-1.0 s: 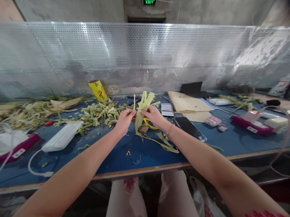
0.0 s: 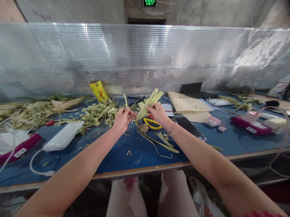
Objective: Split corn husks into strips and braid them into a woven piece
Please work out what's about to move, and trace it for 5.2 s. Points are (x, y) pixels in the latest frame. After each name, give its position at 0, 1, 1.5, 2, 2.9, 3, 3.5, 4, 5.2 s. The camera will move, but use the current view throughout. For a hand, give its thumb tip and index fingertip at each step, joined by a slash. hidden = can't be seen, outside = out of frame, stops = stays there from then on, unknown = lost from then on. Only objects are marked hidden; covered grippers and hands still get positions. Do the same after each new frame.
pale green split corn husk: (146, 108) (147, 106) (155, 101) (155, 103) (131, 116) (130, 115) (123, 104) (120, 104) (125, 112)
red and yellow handled scissors: (152, 123) (152, 123) (152, 123) (152, 123) (151, 122) (151, 122) (149, 113) (151, 110) (153, 115)
thin corn husk strip: (126, 102) (118, 101) (114, 99) hidden hidden hidden hidden hidden hidden
right hand: (145, 106)/(146, 105) (146, 105)/(147, 104) (157, 98)/(159, 98) (157, 99)/(158, 98) (153, 120)/(153, 117) (153, 121)/(152, 119) (152, 116)/(153, 114) (157, 114)/(155, 109) (151, 120)/(153, 116)

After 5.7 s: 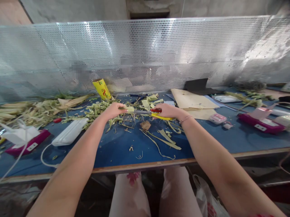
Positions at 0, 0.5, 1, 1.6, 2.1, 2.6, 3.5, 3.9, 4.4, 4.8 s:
pale green split corn husk: (128, 110) (128, 109) (128, 110) (128, 110) (128, 109) (127, 112) (140, 114) (139, 114) stops
red and yellow handled scissors: (154, 113) (154, 112) (154, 113) (154, 113) (156, 112) (166, 115) stops
left hand: (128, 111)/(127, 112) (128, 111)/(127, 112) (129, 111)/(128, 111) (129, 111)/(127, 112) (128, 110)/(126, 110) (132, 103)/(129, 102) (143, 110)/(141, 109) (141, 109)/(139, 110) (140, 108)/(139, 113) (138, 106)/(137, 111)
right hand: (152, 118)/(155, 114) (152, 119)/(156, 115) (152, 118)/(155, 115) (153, 119)/(158, 116) (154, 116)/(159, 113) (145, 108)/(145, 108) (141, 108)/(145, 111) (141, 108)/(145, 111) (141, 109)/(146, 113) (140, 108)/(142, 111)

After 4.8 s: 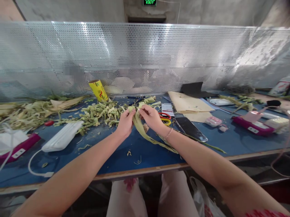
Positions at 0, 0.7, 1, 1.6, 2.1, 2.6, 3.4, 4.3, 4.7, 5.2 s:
pale green split corn husk: (137, 119) (138, 116) (138, 116) (137, 116) (138, 115) (136, 116) (139, 115) stops

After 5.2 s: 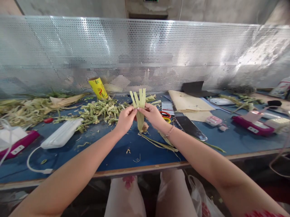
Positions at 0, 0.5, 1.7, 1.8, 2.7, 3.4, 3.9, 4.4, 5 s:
left hand: (138, 110)/(138, 114) (136, 109)/(137, 112) (138, 109)/(138, 110) (138, 108)/(138, 111) (136, 107)/(136, 110) (137, 109)/(136, 110) (138, 110)/(138, 111) (139, 108)/(136, 112) (140, 108)/(143, 110)

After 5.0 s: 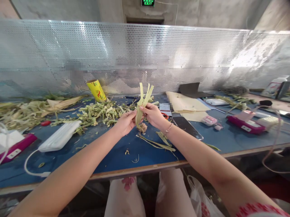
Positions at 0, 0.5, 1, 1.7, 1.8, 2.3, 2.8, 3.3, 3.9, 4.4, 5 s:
pale green split corn husk: (140, 108) (141, 108) (139, 108) (143, 108) (143, 108) (120, 96) (125, 101) (126, 103) (131, 103) stops
thin strand of twine: hidden hidden hidden hidden hidden hidden hidden hidden (137, 115) (144, 104) (140, 109)
left hand: (138, 110)/(141, 112) (139, 110)/(141, 112) (141, 113)/(140, 114) (141, 114)/(140, 114) (141, 114)/(139, 115) (120, 103)/(119, 104) (126, 107)/(124, 109) (127, 108)/(125, 111) (132, 109)/(129, 112) stops
right hand: (139, 108)/(140, 108) (139, 108)/(141, 109) (138, 111)/(137, 108) (138, 112)/(140, 111) (138, 112)/(140, 110) (135, 127)/(133, 127) (140, 120)/(140, 119) (140, 124)/(138, 121) (142, 110)/(142, 111) (147, 98)/(145, 98) (147, 109)/(144, 101)

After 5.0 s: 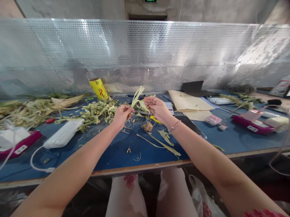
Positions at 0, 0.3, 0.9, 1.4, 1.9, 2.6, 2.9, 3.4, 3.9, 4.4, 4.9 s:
pale green split corn husk: (135, 102) (136, 102) (131, 101) (140, 102) (136, 102) (142, 104) (138, 103) (139, 104) (141, 104) (141, 103) (139, 101)
thin strand of twine: (142, 107) (140, 115) (141, 110) (139, 114) (141, 112) (138, 111) (137, 112) (137, 114) (137, 112) (139, 111) (138, 110)
left hand: (135, 108)/(131, 110) (137, 109)/(133, 110) (134, 106)/(130, 108) (140, 110)/(137, 112) (137, 108)/(134, 110) (140, 109)/(139, 110) (137, 107)/(135, 109) (139, 111)/(138, 112) (138, 110)/(138, 111) stops
right hand: (149, 107)/(146, 100) (149, 110)/(146, 105) (148, 109)/(148, 106) (138, 110)/(142, 114) (145, 104)/(146, 107) (140, 111)/(141, 113) (139, 110)/(139, 112) (141, 112)/(140, 115) stops

